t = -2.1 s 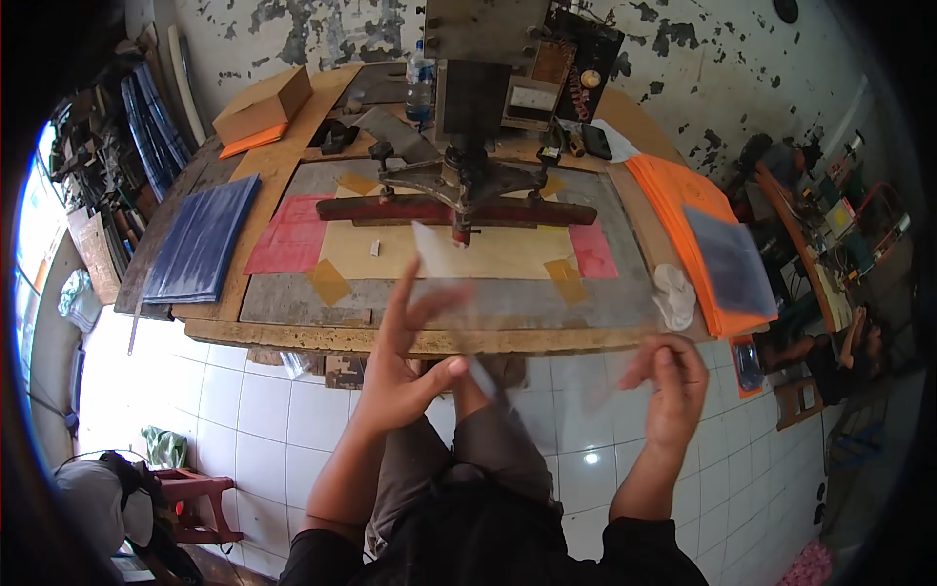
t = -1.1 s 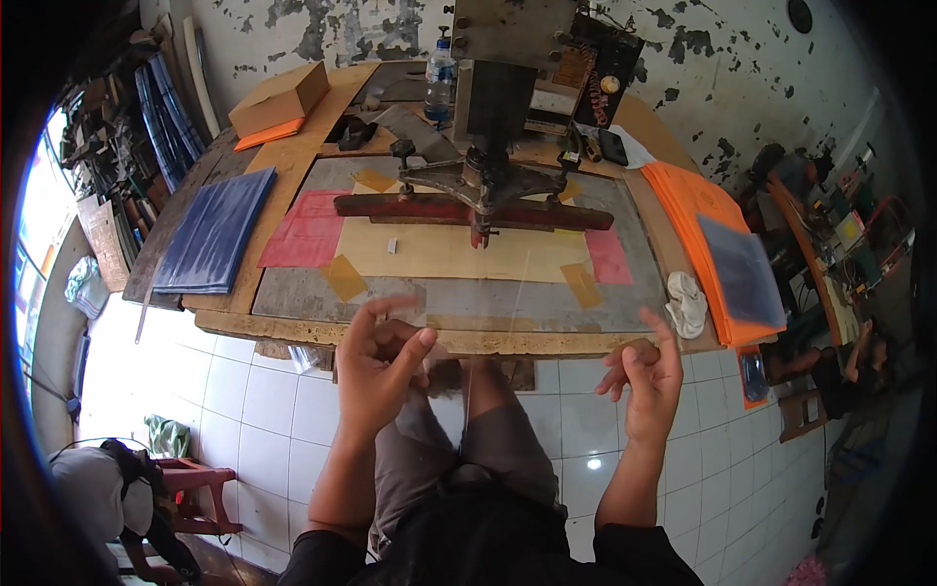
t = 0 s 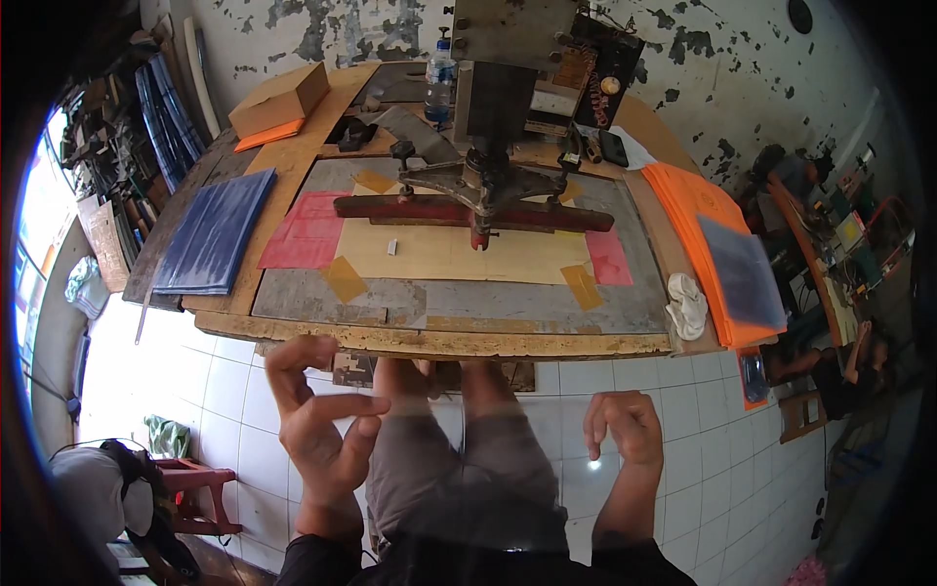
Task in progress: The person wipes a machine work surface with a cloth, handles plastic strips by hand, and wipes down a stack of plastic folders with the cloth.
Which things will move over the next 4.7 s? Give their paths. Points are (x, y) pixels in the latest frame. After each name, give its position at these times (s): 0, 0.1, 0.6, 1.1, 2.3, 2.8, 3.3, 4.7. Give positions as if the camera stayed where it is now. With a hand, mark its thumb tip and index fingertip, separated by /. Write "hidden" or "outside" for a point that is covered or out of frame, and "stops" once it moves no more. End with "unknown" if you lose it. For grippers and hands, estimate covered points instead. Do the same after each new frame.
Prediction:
clear plastic sheet: (476, 461) (480, 422) (487, 335) (487, 330) (470, 303) (463, 297) stops
left hand: (387, 406)/(369, 387) (381, 404)/(379, 389) (396, 334)/(399, 345) (398, 330)/(400, 337) (419, 261)/(417, 245) (405, 273)/(406, 261) stops
right hand: (606, 414)/(594, 438) (593, 410)/(586, 428) (616, 372)/(608, 372) (619, 366)/(612, 368) (556, 271)/(557, 267) (550, 275)/(550, 261) stops

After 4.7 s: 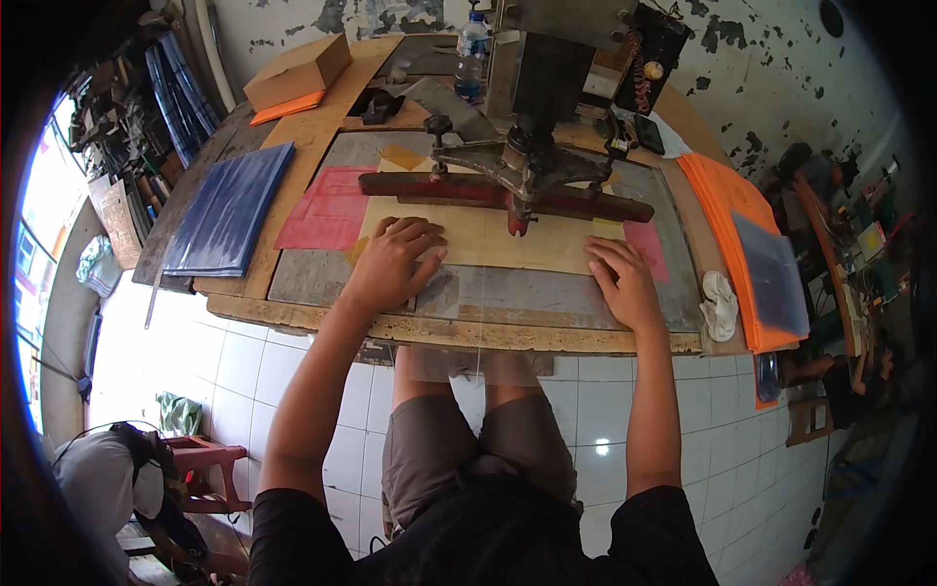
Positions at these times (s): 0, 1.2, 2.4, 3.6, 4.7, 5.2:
clear plastic sheet: (498, 287) (496, 281) (497, 281) (498, 282) (506, 269) (498, 271)
left hand: (440, 254)/(438, 242) (397, 339)/(368, 323) (395, 335)/(368, 323) (396, 338)/(367, 322) (435, 218)/(428, 193) (433, 210)/(432, 189)
right hand: (593, 265)/(591, 249) (629, 296)/(626, 292) (631, 297)/(627, 294) (630, 298)/(627, 297) (580, 229)/(591, 205) (585, 226)/(588, 209)

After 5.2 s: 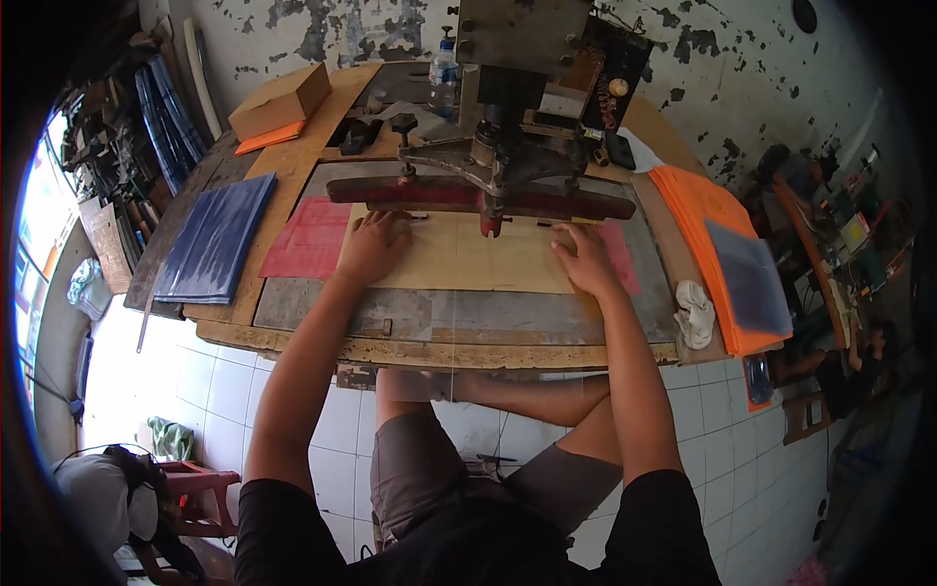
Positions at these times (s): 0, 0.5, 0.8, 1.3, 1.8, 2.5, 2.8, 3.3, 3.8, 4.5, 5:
left hand: (407, 236)/(405, 216) (406, 239)/(404, 223) (408, 241)/(413, 220) (420, 259)/(431, 245) (410, 248)/(417, 241) (427, 265)/(428, 259) (425, 265)/(430, 254) (426, 265)/(430, 244) (428, 264)/(432, 244) (425, 264)/(430, 249) (426, 260)/(427, 252)
right hand: (555, 244)/(558, 228) (558, 250)/(563, 239) (561, 245)/(566, 238) (539, 259)/(535, 243) (553, 253)/(548, 244) (553, 259)/(550, 252) (552, 259)/(549, 251) (554, 257)/(549, 245) (556, 254)/(552, 247) (557, 254)/(555, 250) (564, 255)/(562, 253)

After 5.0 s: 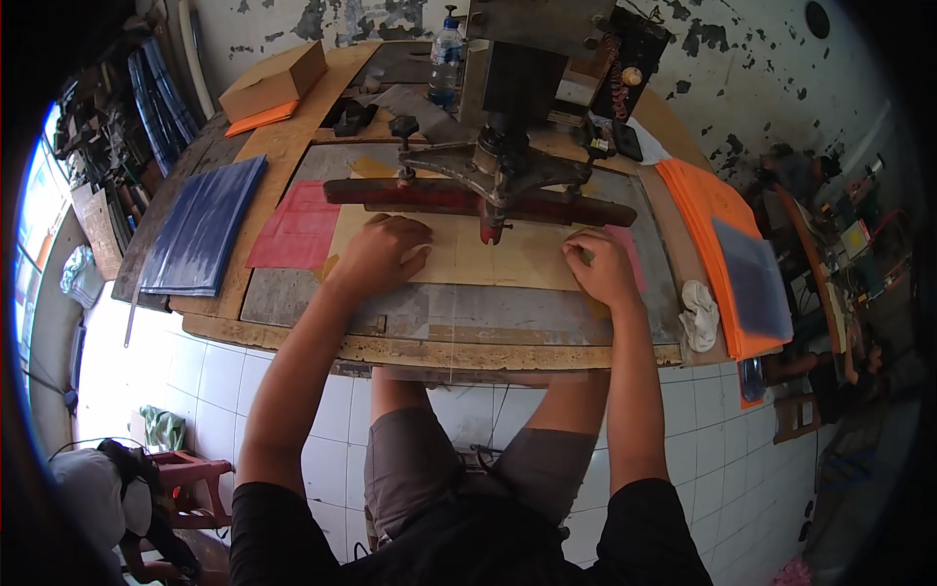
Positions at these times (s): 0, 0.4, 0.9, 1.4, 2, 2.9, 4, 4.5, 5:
clear plastic sheet: (471, 289) (471, 287) (468, 287) (465, 297) (462, 301) (463, 300) (462, 301) (463, 304) (462, 322)
left hand: (424, 252)/(425, 242) (422, 251)/(425, 241) (423, 252)/(424, 243) (361, 355)/(352, 321) (373, 357)/(340, 344) (374, 358)/(340, 345) (371, 360)/(340, 344) stops
right hand: (570, 250)/(569, 247) (570, 251)/(568, 249) (570, 252)/(568, 249) (599, 325)/(602, 304) (601, 364)/(597, 332) (599, 363)/(595, 333) (594, 375)/(597, 338) (529, 375)/(524, 354) (547, 368)/(531, 348)

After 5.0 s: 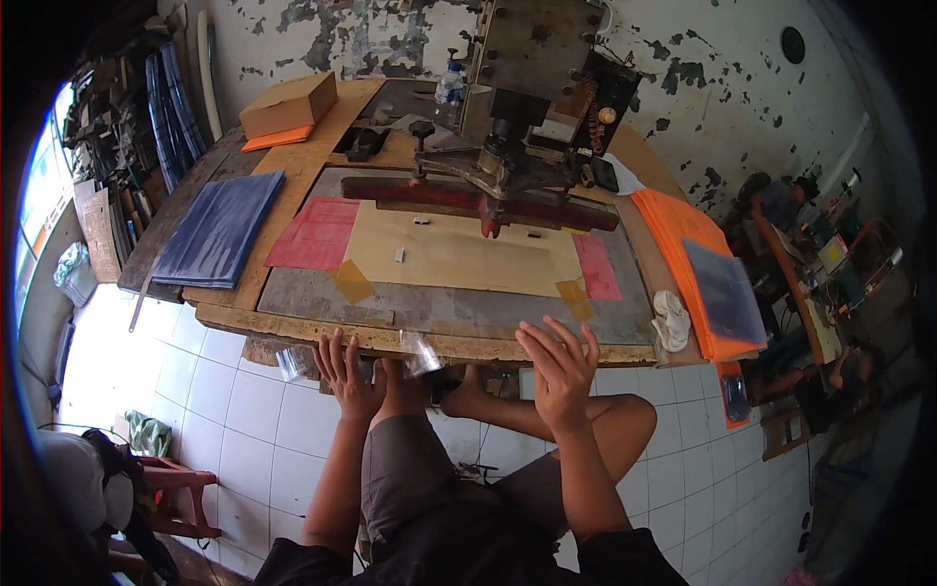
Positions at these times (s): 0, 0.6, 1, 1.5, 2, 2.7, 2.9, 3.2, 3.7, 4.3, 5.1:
clear plastic sheet: (461, 315) (470, 352) (475, 317) (481, 309) (482, 312) (485, 315) (487, 316) (485, 318) (485, 299) (473, 295) (475, 296)
left hand: (375, 361)/(353, 336) (415, 339)/(411, 307) (436, 322)/(434, 290) (438, 329)/(440, 295) (439, 340)/(436, 306) (444, 332)/(442, 307) (441, 332)/(437, 311) (446, 329)/(441, 311) (420, 250)/(419, 249) (404, 255)/(404, 246) (403, 259)/(406, 237)
right hand: (534, 350)/(521, 331) (532, 456)/(524, 444) (543, 379)/(549, 352) (535, 336)/(532, 301) (539, 348)/(530, 314) (538, 352)/(529, 314) (538, 352)/(529, 314) (539, 354)/(528, 314) (570, 273)/(571, 273) (566, 279)/(573, 269) (569, 283)/(590, 254)

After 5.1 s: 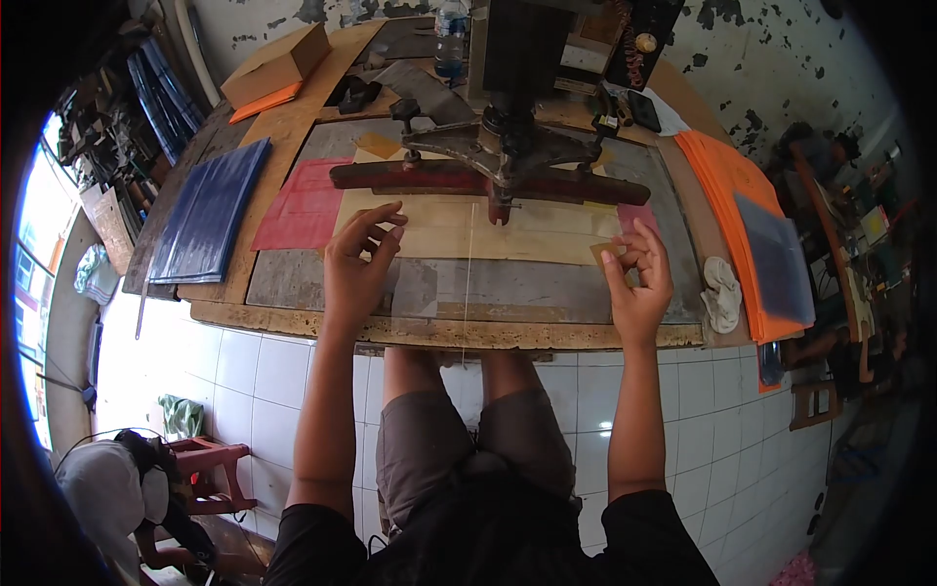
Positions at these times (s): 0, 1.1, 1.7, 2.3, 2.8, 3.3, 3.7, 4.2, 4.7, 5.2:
clear plastic sheet: (488, 275) (490, 275) (488, 275) (492, 276) (521, 343) (534, 390) (526, 429) (536, 441) stops
left hand: (396, 233)/(397, 205) (397, 230)/(384, 198) (395, 230)/(381, 201) (399, 231)/(398, 219) (429, 373)/(413, 359) (494, 417)/(489, 368) (487, 393)/(495, 348) (500, 401)/(491, 335) (504, 405)/(497, 335) (505, 409)/(493, 333)
right hand: (607, 254)/(635, 219) (608, 253)/(623, 239) (612, 251)/(623, 239) (612, 249)/(627, 228) (606, 370)/(640, 344) (501, 433)/(502, 418) (583, 390)/(647, 343) (605, 377)/(616, 331) (608, 378)/(621, 346) (607, 377)/(620, 347)

